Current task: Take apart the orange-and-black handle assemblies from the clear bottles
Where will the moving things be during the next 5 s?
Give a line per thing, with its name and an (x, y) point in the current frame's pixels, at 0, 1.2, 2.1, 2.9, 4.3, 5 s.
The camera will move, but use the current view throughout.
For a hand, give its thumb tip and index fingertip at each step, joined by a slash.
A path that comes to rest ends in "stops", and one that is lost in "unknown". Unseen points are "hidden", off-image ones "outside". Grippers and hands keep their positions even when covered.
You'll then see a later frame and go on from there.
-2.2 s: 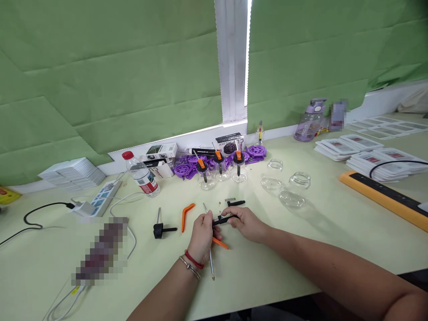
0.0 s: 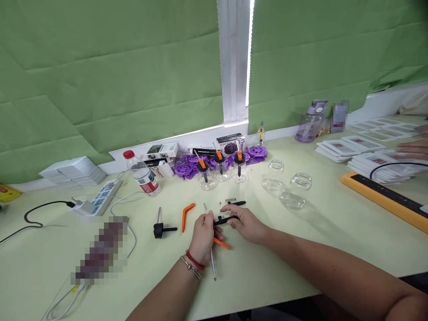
black sprayer head with metal nozzle: (214, 226) (214, 225) (205, 222) hidden hidden (205, 233)
black plastic pump tube: (225, 219) (226, 219) (242, 212) stops
brass nozzle tip: (215, 278) (216, 278) (205, 279) (210, 288) stops
left hand: (214, 208)/(216, 219) (213, 208)/(215, 220) (216, 217)/(210, 220) (229, 219)/(232, 222) (232, 197)/(232, 200) (226, 195)/(230, 199)
right hand: (231, 221)/(222, 215) (232, 221)/(225, 211) (241, 210)/(241, 214) (243, 208)/(243, 214) (246, 198)/(243, 195) (239, 198)/(234, 199)

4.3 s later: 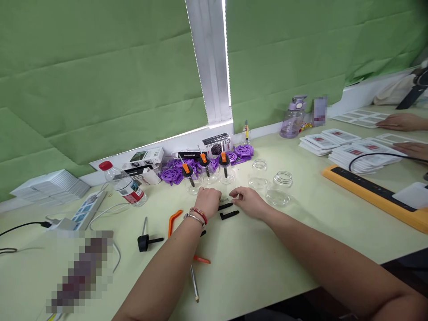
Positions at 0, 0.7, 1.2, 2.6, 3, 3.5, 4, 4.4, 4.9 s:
small metal spring: hidden (219, 199) (219, 200) (223, 191) (217, 192) (213, 194) (221, 197) stops
left hand: (218, 200)/(219, 204) (212, 200)/(216, 203) (212, 201)/(217, 202) (218, 197)/(221, 201) (210, 198)/(215, 198) (206, 204)/(213, 202) (181, 225)/(184, 219) (196, 250)/(189, 232) (201, 250)/(195, 232)
right hand: (232, 201)/(229, 198) (225, 201)/(222, 202) unknown

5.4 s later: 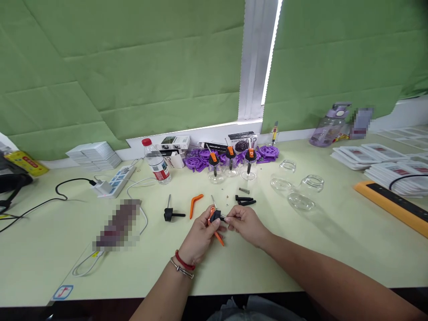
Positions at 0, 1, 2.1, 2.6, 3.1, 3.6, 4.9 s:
black sprayer head with metal nozzle: (217, 217) (226, 231) (197, 208) (210, 207) (226, 195) (222, 197) (239, 183)
orange trigger lever: (217, 235) (218, 251) (196, 224) (204, 230) (193, 202) (197, 200) hidden
brass nozzle tip: hidden hidden (189, 251) hidden hidden hidden (208, 196)
left hand: (221, 218)/(220, 207) (231, 236)/(227, 242) (195, 203)/(201, 209) (208, 213)/(210, 209) (188, 192)/(188, 198) (193, 191)/(196, 195) (211, 198)/(208, 198)
right hand: (225, 219)/(229, 221) (228, 223)/(227, 221) (213, 207)/(213, 213) (218, 210)/(220, 214) (234, 200)/(235, 205) (232, 203)/(230, 205) (247, 190)/(243, 195)

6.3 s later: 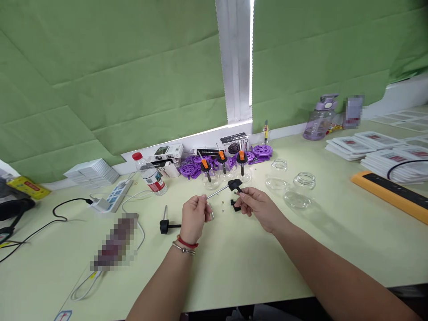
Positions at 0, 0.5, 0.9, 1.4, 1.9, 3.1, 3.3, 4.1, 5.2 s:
black sprayer head with metal nozzle: (235, 185) (241, 183) (246, 178) (245, 178) (244, 178) (242, 180) (241, 181) (241, 182) (171, 222)
brass nozzle tip: (206, 198) (209, 193) (215, 195) (221, 198) (226, 201) stops
left hand: (207, 194)/(207, 205) (212, 188)/(211, 202) (218, 207)/(222, 208) (218, 204)/(222, 202) (225, 203)/(227, 204) (210, 203)/(213, 202) (204, 208)/(207, 211) (202, 213)/(205, 212) (175, 223)/(168, 215)
right hand: (240, 193)/(238, 197) (245, 190)/(243, 190) (248, 186)/(247, 187) (247, 186)/(246, 187) (247, 187)/(246, 188) (246, 189)/(245, 189) (245, 189)/(244, 190) (244, 190)/(243, 191) (221, 229)/(215, 222)

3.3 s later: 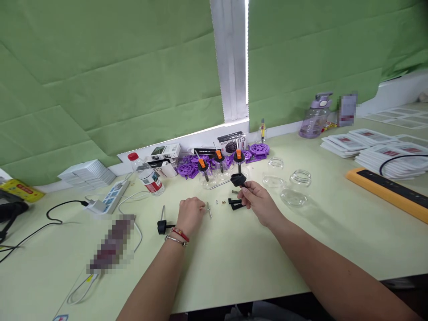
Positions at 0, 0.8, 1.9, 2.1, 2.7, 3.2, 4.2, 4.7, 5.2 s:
black sprayer head with metal nozzle: (238, 179) (237, 181) (168, 222) (133, 230) (148, 228) stops
orange-and-black handle assembly: (203, 165) (203, 165) (203, 165) (203, 165) (203, 165) (201, 166) (194, 214) (203, 222) (208, 224)
clear bottle: (208, 180) (208, 180) (208, 180) (208, 180) (208, 180) (208, 179) (221, 215) (233, 231) (241, 235)
left hand: (202, 208)/(204, 211) (199, 212)/(203, 211) (172, 223)/(165, 215) (142, 227)/(136, 223) (150, 222)/(149, 223) (201, 174)/(197, 163) (190, 207)/(190, 202) (201, 213)/(204, 219) (211, 218)/(211, 224)
right hand: (242, 188)/(241, 188) (241, 189)/(240, 190) (218, 228)/(212, 221) (223, 223)/(218, 217) (220, 223)/(219, 219) (217, 225)/(211, 214) (227, 210)/(222, 208) (236, 230)/(227, 219) (239, 246)/(231, 222)

